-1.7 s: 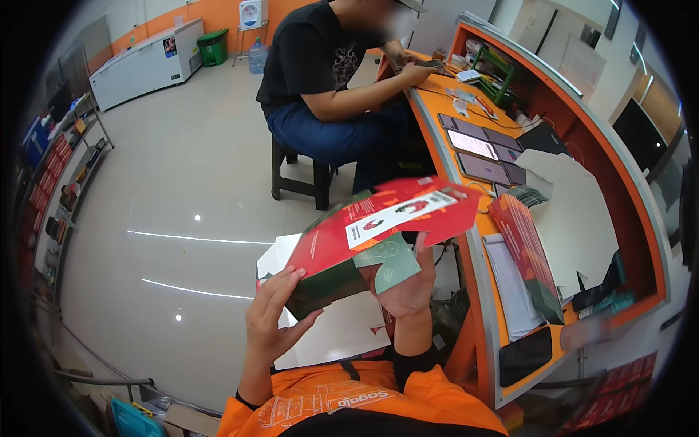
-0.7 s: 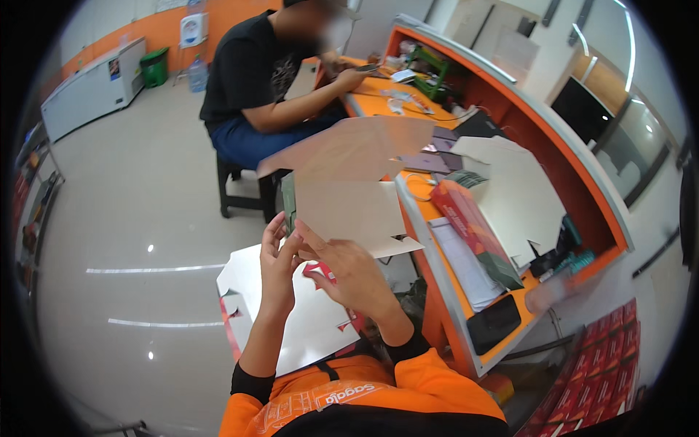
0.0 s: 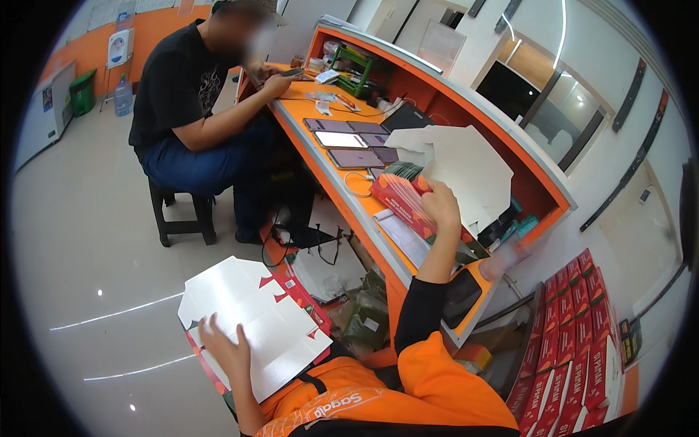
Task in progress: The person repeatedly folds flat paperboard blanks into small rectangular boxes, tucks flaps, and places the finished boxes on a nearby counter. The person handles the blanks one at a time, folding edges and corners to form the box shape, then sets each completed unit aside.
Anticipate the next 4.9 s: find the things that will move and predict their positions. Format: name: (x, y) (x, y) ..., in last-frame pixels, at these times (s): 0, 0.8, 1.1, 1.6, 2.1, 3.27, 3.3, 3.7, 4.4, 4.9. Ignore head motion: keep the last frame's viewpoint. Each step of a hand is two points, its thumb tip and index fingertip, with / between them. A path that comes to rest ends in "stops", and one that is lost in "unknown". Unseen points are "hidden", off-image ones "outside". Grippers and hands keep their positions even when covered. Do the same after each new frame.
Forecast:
red and green paperboard box blank: (457, 188) (438, 190) (438, 190) (438, 190) (438, 190) (438, 190) (438, 190) (438, 190) hidden hidden
red and green paperboard box blank: (255, 324) (243, 319) (241, 319) (242, 319) (251, 290) (268, 288) (265, 287) (341, 236) (463, 184) (463, 190)
left hand: (237, 329)/(212, 316) (251, 374)/(213, 362) (242, 376)/(209, 364) (236, 376)/(208, 363) (262, 367)/(245, 344) (258, 331)/(223, 311) (259, 330)/(224, 311) (283, 336)/(221, 303) (248, 374)/(203, 360) (248, 373)/(211, 353)
right hand: (427, 191)/(423, 182) (219, 356)/(231, 353) (217, 362)/(234, 354) (235, 356)/(233, 354) (252, 312)/(244, 306) (271, 301)/(275, 291) (269, 300)/(269, 286) (309, 253)/(312, 218) (429, 160)/(437, 156) (421, 163)/(432, 159)

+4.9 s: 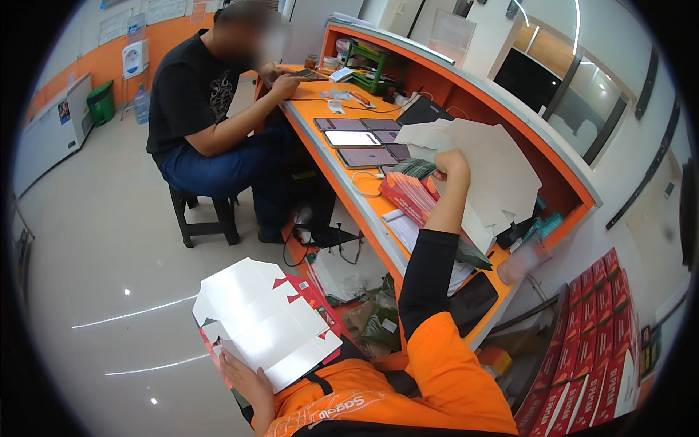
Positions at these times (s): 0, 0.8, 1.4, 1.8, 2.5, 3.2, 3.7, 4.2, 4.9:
red and green paperboard box blank: (481, 188) (458, 194) (450, 193) stops
red and green paperboard box blank: (265, 324) (265, 324) (257, 323) (260, 322) (281, 284) (267, 304) (270, 287) (265, 278) (498, 116)
left hand: (258, 371)/(222, 351) (242, 374)/(216, 348) (261, 368)/(221, 345) (239, 362)/(209, 340) (248, 348)/(250, 330) (267, 351)/(232, 319) (251, 348)/(214, 325) (262, 342)/(213, 332) (293, 334)/(244, 297)
right hand: (437, 161)/(449, 155) (409, 174)/(426, 165) (237, 349)/(241, 344) (235, 336)/(234, 335) (266, 299)/(260, 292) (305, 276)/(266, 282) (265, 314)/(263, 295) (252, 318)/(246, 302) (457, 145)/(467, 129)

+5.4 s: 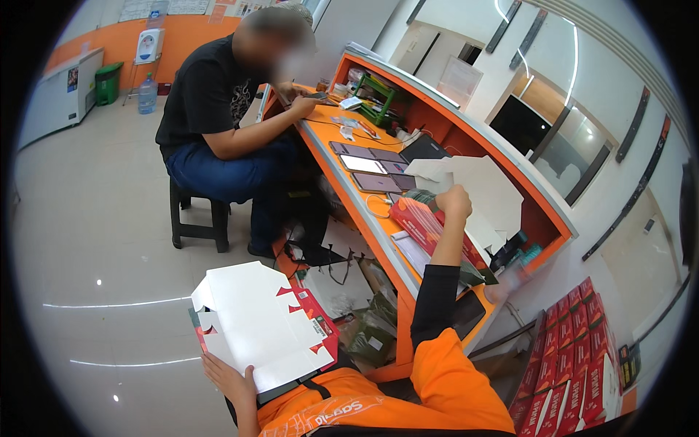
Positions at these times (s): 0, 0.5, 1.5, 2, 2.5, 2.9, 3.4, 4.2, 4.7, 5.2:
red and green paperboard box blank: (472, 210) (461, 217) (450, 219) stops
red and green paperboard box blank: (262, 326) (262, 326) (262, 326) (279, 321) (278, 322) (280, 321) (279, 322) (277, 323) (280, 325) (279, 297)
left hand: (248, 372)/(204, 354) (244, 372)/(207, 350) (234, 369)/(212, 345) (251, 371)/(227, 351) (257, 367)/(227, 350) (256, 359)/(246, 344) (255, 362)/(247, 347) (248, 363)/(242, 349) (255, 362)/(244, 351) (235, 367)/(226, 339)
right hand: (435, 198)/(451, 187) (433, 202)/(437, 201) (318, 225)/(322, 222) (226, 350)/(233, 344) (231, 348)/(243, 331) (247, 337)/(250, 335) (246, 339)/(246, 330) (245, 345)/(249, 329) (260, 347)/(258, 332) (280, 310)/(272, 301)

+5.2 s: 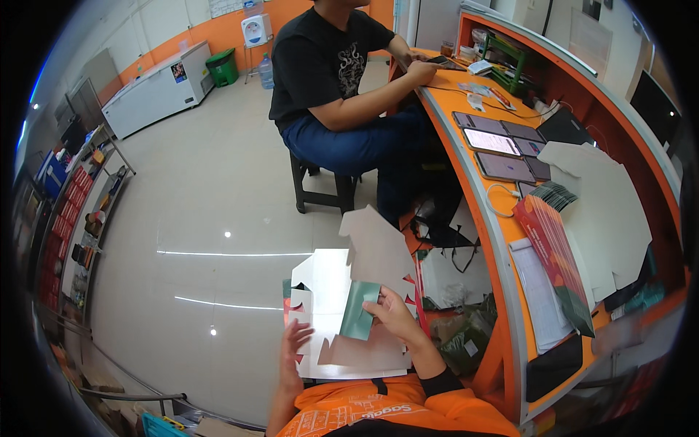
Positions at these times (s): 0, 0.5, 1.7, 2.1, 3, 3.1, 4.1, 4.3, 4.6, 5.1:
red and green paperboard box blank: (374, 286) (397, 275) (390, 285) (385, 296) (613, 230) (601, 238) (584, 237) stops
red and green paperboard box blank: (322, 300) (322, 300) (322, 300) (322, 300) (322, 300) (322, 300) (342, 310) (341, 315) (347, 314) (374, 284)
left hand: (288, 352)/(298, 321) (355, 337)/(359, 311) (349, 330)/(318, 298) (360, 329)/(325, 291) (572, 193)/(563, 184) (561, 198)/(554, 188) (307, 348)/(274, 330) (320, 351)/(298, 333) (311, 355)/(303, 336) (332, 354)/(339, 330)
right hand: (365, 303)/(361, 290) (375, 302)/(374, 287) (385, 311)/(396, 297) (365, 308)/(375, 284) (505, 374)/(520, 370) (505, 372)/(519, 369) (332, 334)/(337, 324) (310, 332)/(325, 329) (321, 323)/(318, 324) (352, 307)/(347, 300)

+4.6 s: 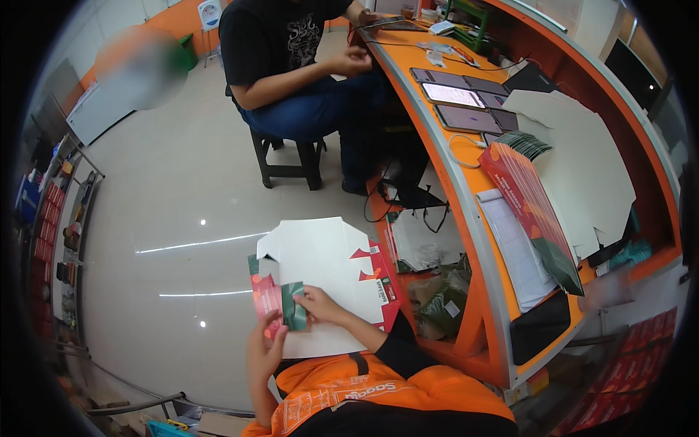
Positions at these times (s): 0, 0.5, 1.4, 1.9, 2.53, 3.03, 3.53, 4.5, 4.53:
red and green paperboard box blank: (319, 284) (339, 248) (354, 242) (342, 259) (420, 166) (613, 186) (566, 190) stops
stack of flat red paperboard blanks: (382, 286) (382, 286) (382, 286) (382, 286) (382, 286) (382, 286) (323, 282) (322, 291) (323, 291)
left hand: (285, 330)/(275, 312) (303, 327)/(306, 300) (313, 319)/(297, 281) (306, 310)/(276, 283) (321, 215)/(318, 188) (352, 274)/(351, 248) (278, 308)/(252, 292) stops
right hand: (293, 296)/(291, 298) (318, 275)/(313, 268) (379, 240)/(341, 239) (334, 277)/(348, 279) (380, 278)/(363, 246) (577, 218)/(569, 195) (549, 207)/(540, 197) (364, 263)/(387, 250) (365, 262)/(388, 250)

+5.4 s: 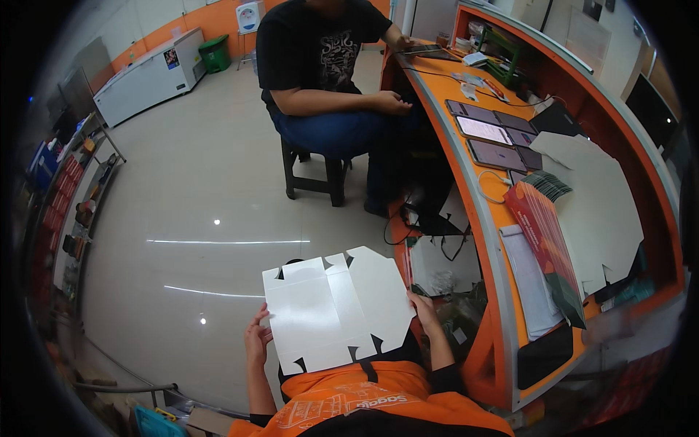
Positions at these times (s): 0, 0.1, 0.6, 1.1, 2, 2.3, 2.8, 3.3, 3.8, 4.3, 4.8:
stack of flat red paperboard blanks: (336, 309) (337, 308) (326, 292) (318, 280) (303, 299) (314, 252) (347, 245) (345, 260) (307, 241) (321, 247) (336, 292)
left hand: (262, 320)/(266, 314) (260, 313)/(262, 307) (270, 311)/(264, 297) (272, 302)/(268, 289) (253, 301)/(253, 296) (267, 315)/(264, 302) (309, 331)/(308, 323) (344, 328)/(337, 313) (281, 279)/(287, 268) (315, 291)/(317, 277) (277, 305)/(278, 297)
right hand: (408, 292)/(408, 303) (402, 289)/(407, 298) (400, 276)/(404, 258) (387, 299)/(384, 283) (360, 332)/(349, 324) (390, 275)/(386, 265) (395, 279)/(394, 265) (368, 267)/(379, 240) (356, 307)/(369, 263) (348, 311)/(358, 272) (397, 286)/(395, 271)

